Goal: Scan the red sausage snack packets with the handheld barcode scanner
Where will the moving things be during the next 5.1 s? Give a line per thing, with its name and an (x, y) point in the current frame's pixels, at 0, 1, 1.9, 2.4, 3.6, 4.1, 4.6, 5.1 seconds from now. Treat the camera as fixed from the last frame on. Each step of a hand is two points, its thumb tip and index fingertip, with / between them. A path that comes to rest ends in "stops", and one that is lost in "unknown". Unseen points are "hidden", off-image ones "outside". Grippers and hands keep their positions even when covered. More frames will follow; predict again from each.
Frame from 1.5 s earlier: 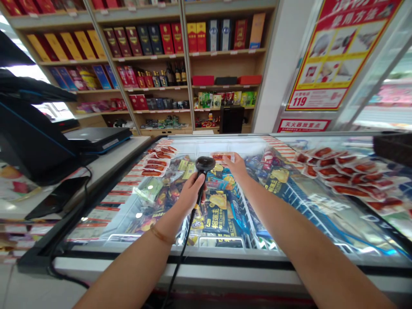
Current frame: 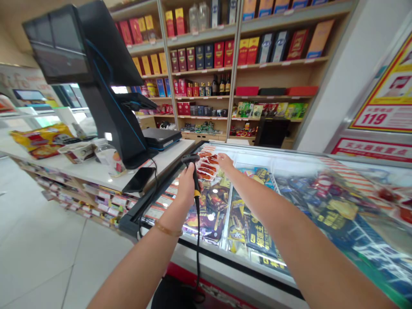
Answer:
black handheld barcode scanner: (191, 164) (265, 181) (265, 184) (262, 182) (267, 181) (271, 182) (269, 180) (208, 162)
red sausage snack packet: (212, 160) (223, 161) (223, 161) (223, 161) (223, 161) (223, 161) (223, 161) hidden
red sausage snack packet: hidden hidden (347, 193) (296, 191) (278, 171) (281, 169) (280, 171) (235, 157)
left hand: (194, 161)/(196, 171) (272, 183)/(265, 191) (273, 185)/(264, 193) (269, 183)/(262, 191) (274, 187)/(266, 190) (277, 191)/(269, 192) (275, 188)/(266, 190) (213, 163)/(212, 172)
right hand: (218, 157)/(216, 156) (373, 207)/(371, 207) (347, 200)/(356, 199) (306, 204)/(300, 202) (279, 170)/(284, 171) (281, 169)/(281, 168) (281, 171)/(280, 170) (237, 157)/(239, 158)

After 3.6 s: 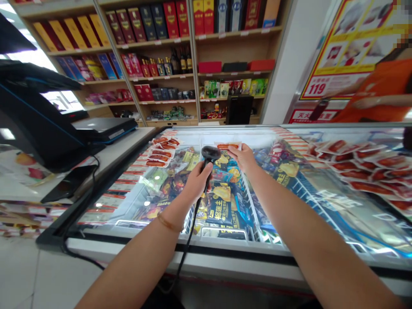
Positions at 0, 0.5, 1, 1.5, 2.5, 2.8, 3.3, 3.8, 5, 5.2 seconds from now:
black handheld barcode scanner: (210, 158) (213, 158) (211, 157) (134, 148) (208, 153) (208, 158) (207, 158) (201, 159) (215, 161) (214, 160)
red sausage snack packet: (228, 147) (229, 144) (230, 147) (186, 139) (169, 143) stops
red sausage snack packet: hidden hidden hidden hidden hidden (320, 149) (298, 144) (221, 161) (231, 147) (231, 147)
left hand: (214, 163)/(212, 168) (216, 166)/(214, 169) (214, 164)/(211, 168) (138, 148)/(145, 159) (212, 154)/(212, 165) (212, 161)/(210, 169) (211, 161)/(209, 170) (206, 160)/(205, 167) (215, 168)/(213, 173) (215, 168)/(213, 172)
right hand: (229, 146)/(234, 146) (230, 144)/(232, 143) (231, 146)/(232, 145) (189, 139)/(191, 139) (270, 149)/(267, 146) (319, 149)/(328, 143) (303, 146)/(303, 149) (224, 152)/(224, 151) (233, 152)/(236, 145) (233, 151)/(235, 144)

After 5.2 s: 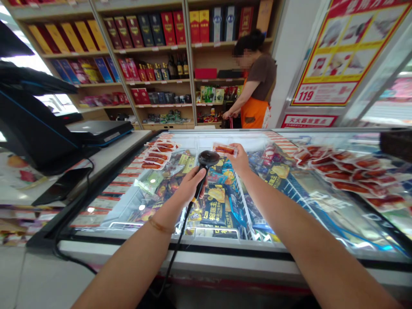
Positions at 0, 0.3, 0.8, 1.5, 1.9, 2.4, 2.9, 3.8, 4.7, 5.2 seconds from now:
black handheld barcode scanner: (207, 162) (191, 159) (96, 168) (175, 156) (196, 160) (197, 161) (196, 162) (204, 162) (205, 163) (139, 154)
red sausage snack packet: (225, 149) (224, 152) (157, 148) (158, 151) (158, 151) (158, 151) (158, 151) (158, 151) (158, 151) hidden
red sausage snack packet: hidden hidden hidden hidden hidden hidden (228, 158) (231, 151) (228, 150) (169, 140)
left hand: (208, 169)/(207, 174) (197, 162)/(195, 170) (96, 168)/(109, 177) (177, 155)/(181, 165) (200, 163)/(198, 170) (202, 165)/(199, 171) (201, 164)/(198, 172) (204, 168)/(204, 171) (206, 170)/(204, 175) (143, 154)/(149, 166)
right hand: (227, 154)/(229, 147) (228, 156)/(228, 147) (163, 148)/(163, 140) (234, 151)/(232, 147) (290, 162)/(292, 156) (241, 160)/(238, 158) (231, 155)/(229, 146) (232, 155)/(234, 148) (231, 155)/(234, 148) (188, 145)/(189, 139)

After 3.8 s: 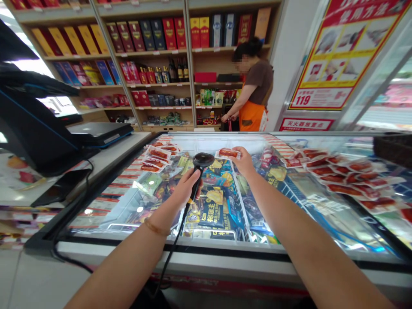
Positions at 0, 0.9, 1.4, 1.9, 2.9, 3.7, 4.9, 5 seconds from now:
black handheld barcode scanner: (202, 164) (203, 166) (139, 156) (101, 167) (191, 163) stops
red sausage snack packet: (228, 154) (225, 153) (169, 142) (139, 154) (159, 155) stops
left hand: (202, 170)/(202, 174) (203, 172)/(202, 177) (143, 157)/(148, 168) (105, 165)/(115, 176) (195, 164)/(193, 173) stops
right hand: (230, 157)/(232, 151) (229, 158)/(231, 151) (187, 148)/(188, 142) (165, 149)/(164, 148) unknown

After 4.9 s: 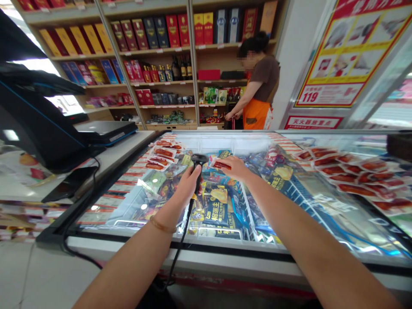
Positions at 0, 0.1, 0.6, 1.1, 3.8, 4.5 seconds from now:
black handheld barcode scanner: (199, 163) (199, 163) (201, 162) (210, 164) stops
red sausage snack packet: (222, 165) (222, 165) (226, 159) (229, 155) (183, 154) (183, 154)
left hand: (202, 164)/(200, 173) (202, 164)/(200, 173) (203, 165)/(203, 171) (209, 170)/(209, 174) (216, 164)/(213, 173) (217, 166)/(213, 174)
right hand: (222, 169)/(216, 161) (222, 169)/(216, 161) (226, 164)/(221, 154) (228, 159)/(228, 150) (282, 154)/(290, 153) (251, 156)/(252, 149)

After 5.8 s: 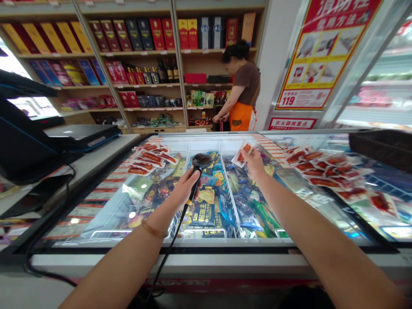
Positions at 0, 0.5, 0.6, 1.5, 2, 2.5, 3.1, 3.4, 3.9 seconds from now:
black handheld barcode scanner: (201, 165) (204, 165) (205, 165) (206, 165) (121, 152) (104, 164) (198, 158) (197, 160) (198, 162)
red sausage snack packet: (243, 154) (233, 152) (232, 152) (229, 154) (172, 146) (143, 154) (160, 153) stops
red sausage snack packet: hidden hidden hidden hidden hidden hidden hidden (293, 157) (251, 153)
left hand: (202, 170)/(201, 174) (203, 175)/(203, 179) (204, 175)/(205, 179) (206, 176)/(204, 180) (127, 153)/(132, 163) (107, 164)/(117, 175) (201, 159)/(200, 168) (199, 164)/(198, 172) (202, 166)/(201, 173)
right hand: (242, 151)/(244, 150) (234, 155)/(239, 153) (232, 155)/(238, 154) (231, 157)/(235, 155) (185, 148)/(187, 144) (160, 150)/(160, 148) (269, 154)/(265, 150) (287, 149)/(293, 155) (255, 153)/(255, 153)

